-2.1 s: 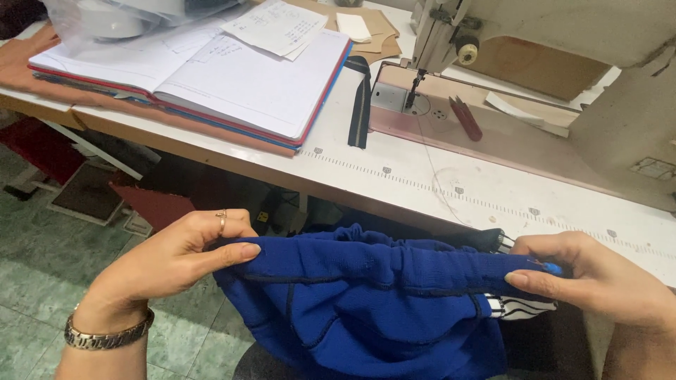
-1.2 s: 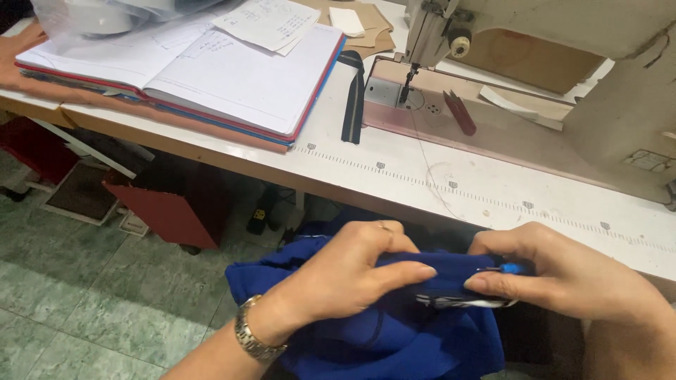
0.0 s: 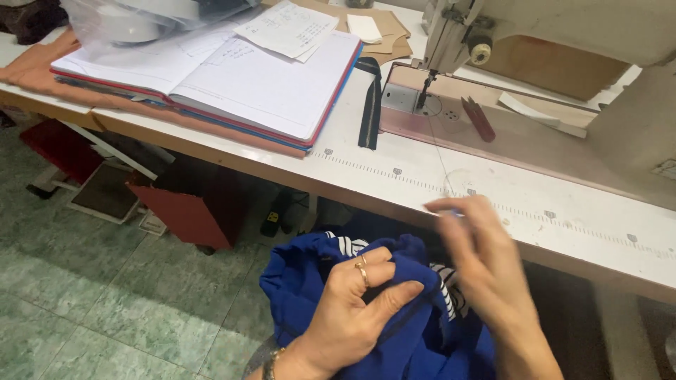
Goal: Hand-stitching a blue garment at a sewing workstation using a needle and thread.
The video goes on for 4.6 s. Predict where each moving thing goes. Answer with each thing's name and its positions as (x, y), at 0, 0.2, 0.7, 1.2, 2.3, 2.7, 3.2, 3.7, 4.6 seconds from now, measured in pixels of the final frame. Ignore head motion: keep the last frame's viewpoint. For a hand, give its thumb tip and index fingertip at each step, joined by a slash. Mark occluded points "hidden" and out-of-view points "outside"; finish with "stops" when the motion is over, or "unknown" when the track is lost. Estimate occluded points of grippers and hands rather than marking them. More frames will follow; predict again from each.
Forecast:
blue garment with striped panels: (396, 322) (396, 322) (380, 291) (378, 288) (378, 298) (378, 299) (375, 283) stops
blue-handled seam ripper: (456, 214) (456, 260) (421, 294) (419, 293) (427, 280) (447, 286) (429, 275) (425, 283) (424, 282)
left hand: (420, 282)/(399, 305) (413, 277)/(380, 306) (410, 278)/(416, 282) (410, 278)/(405, 295) (412, 278)/(393, 307) (413, 276)/(397, 307) (409, 275)/(414, 276) stops
right hand: (444, 217)/(426, 211) (461, 266)/(439, 246) (422, 299)/(422, 257) (419, 299)/(416, 260) (434, 279)/(417, 249) (453, 266)/(425, 248) (434, 284)/(425, 250) (428, 288)/(422, 255) (427, 287)/(419, 257)

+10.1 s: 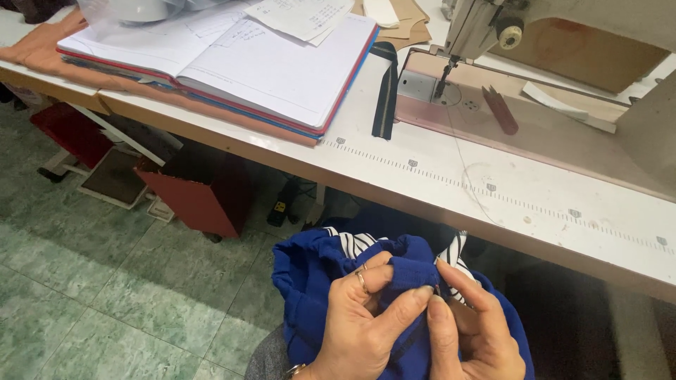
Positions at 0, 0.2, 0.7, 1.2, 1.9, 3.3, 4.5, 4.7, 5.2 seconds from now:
blue-handled seam ripper: (438, 293) (442, 292) (482, 297) (437, 295) (436, 296) (434, 290) (494, 299) (454, 294) (440, 299)
right hand: (437, 296)/(442, 267) (442, 295)/(446, 269) (495, 282)/(454, 266) (443, 301)/(436, 269) (438, 301)/(435, 270) (441, 294)/(440, 267) (505, 274)/(463, 262) (459, 296)/(444, 260) (444, 303)/(433, 271)

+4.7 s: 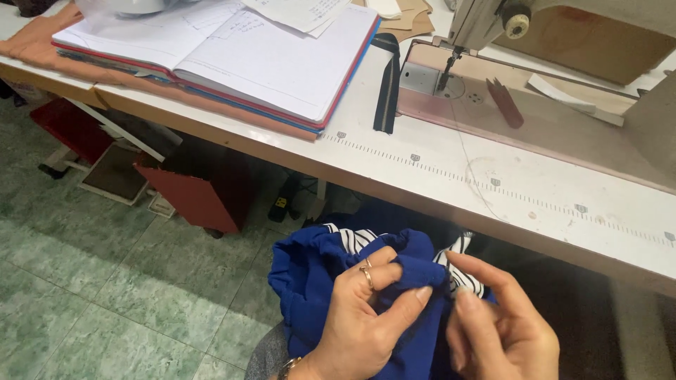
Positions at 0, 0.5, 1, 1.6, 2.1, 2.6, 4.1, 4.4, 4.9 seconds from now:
blue-handled seam ripper: (456, 290) (441, 295) (440, 296) (440, 296) (446, 287) (436, 294) (427, 298) stops
left hand: (427, 286)/(438, 282) (425, 285)/(432, 287) (424, 285)/(428, 295) (423, 287)/(432, 289) (426, 289)/(427, 298) (425, 284)/(431, 289) (422, 288)/(427, 294) (416, 289)/(403, 313) (413, 288)/(403, 313)
right hand: (461, 293)/(446, 255) (446, 299)/(435, 267) (444, 300)/(433, 267) (445, 301)/(433, 267) (451, 288)/(435, 266) (439, 299)/(433, 266) (430, 305)/(427, 269) stops

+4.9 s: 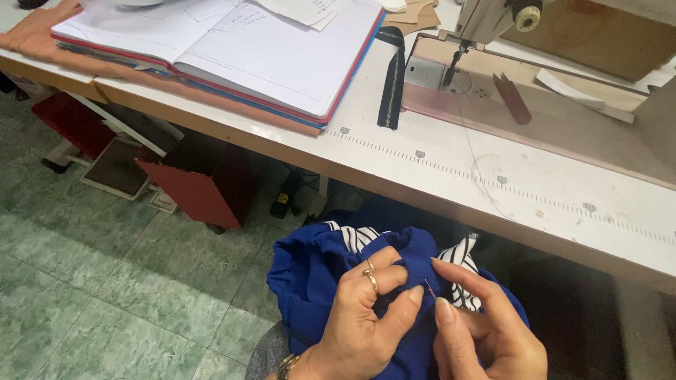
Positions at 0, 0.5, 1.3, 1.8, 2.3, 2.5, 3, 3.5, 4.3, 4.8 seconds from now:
blue-handled seam ripper: (434, 297) (451, 294) (429, 296) (429, 292) (433, 291) (443, 289) (436, 296) stops
left hand: (419, 285)/(408, 311) (421, 286)/(395, 314) (418, 287)/(402, 313) (420, 287)/(401, 313) (424, 287)/(415, 309) (429, 292)/(408, 320) (422, 285)/(398, 316) (421, 288)/(410, 314) (425, 289)/(426, 306) (422, 288)/(418, 310)
right hand: (438, 302)/(430, 268) (458, 292)/(437, 267) (430, 302)/(429, 269) (432, 297)/(426, 271) (440, 296)/(428, 267) (449, 290)/(426, 270) (439, 300)/(429, 268) (434, 300)/(424, 269) (443, 297)/(429, 266) (441, 296)/(428, 266)

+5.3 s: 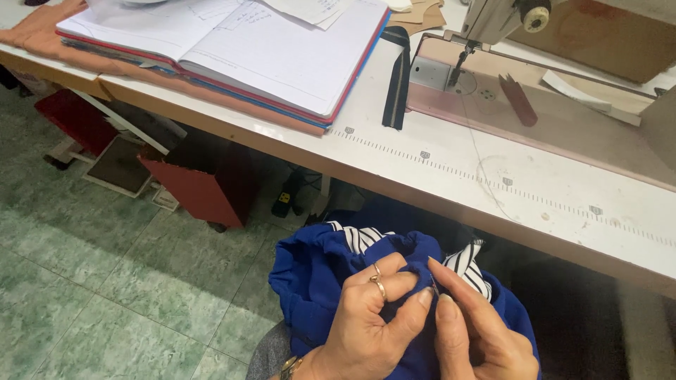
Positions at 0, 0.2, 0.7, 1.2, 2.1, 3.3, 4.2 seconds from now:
blue garment with striped panels: (391, 306) (398, 315) (387, 254) (413, 305) (408, 309) (393, 292) (397, 290)
blue-handled seam ripper: (438, 293) (443, 292) (454, 287) (493, 274) (547, 251) (436, 293) (446, 292)
left hand: (428, 290)/(428, 308) (435, 297)/(417, 325) (424, 286)/(417, 308) (429, 306)/(423, 312) (376, 243)/(397, 247) (424, 285)/(392, 296) (422, 281)/(414, 278)
right hand: (446, 300)/(433, 268) (452, 297)/(432, 271) (459, 287)/(433, 260) (482, 228)/(456, 242) (514, 265)/(536, 255) (443, 302)/(433, 266) (449, 298)/(433, 270)

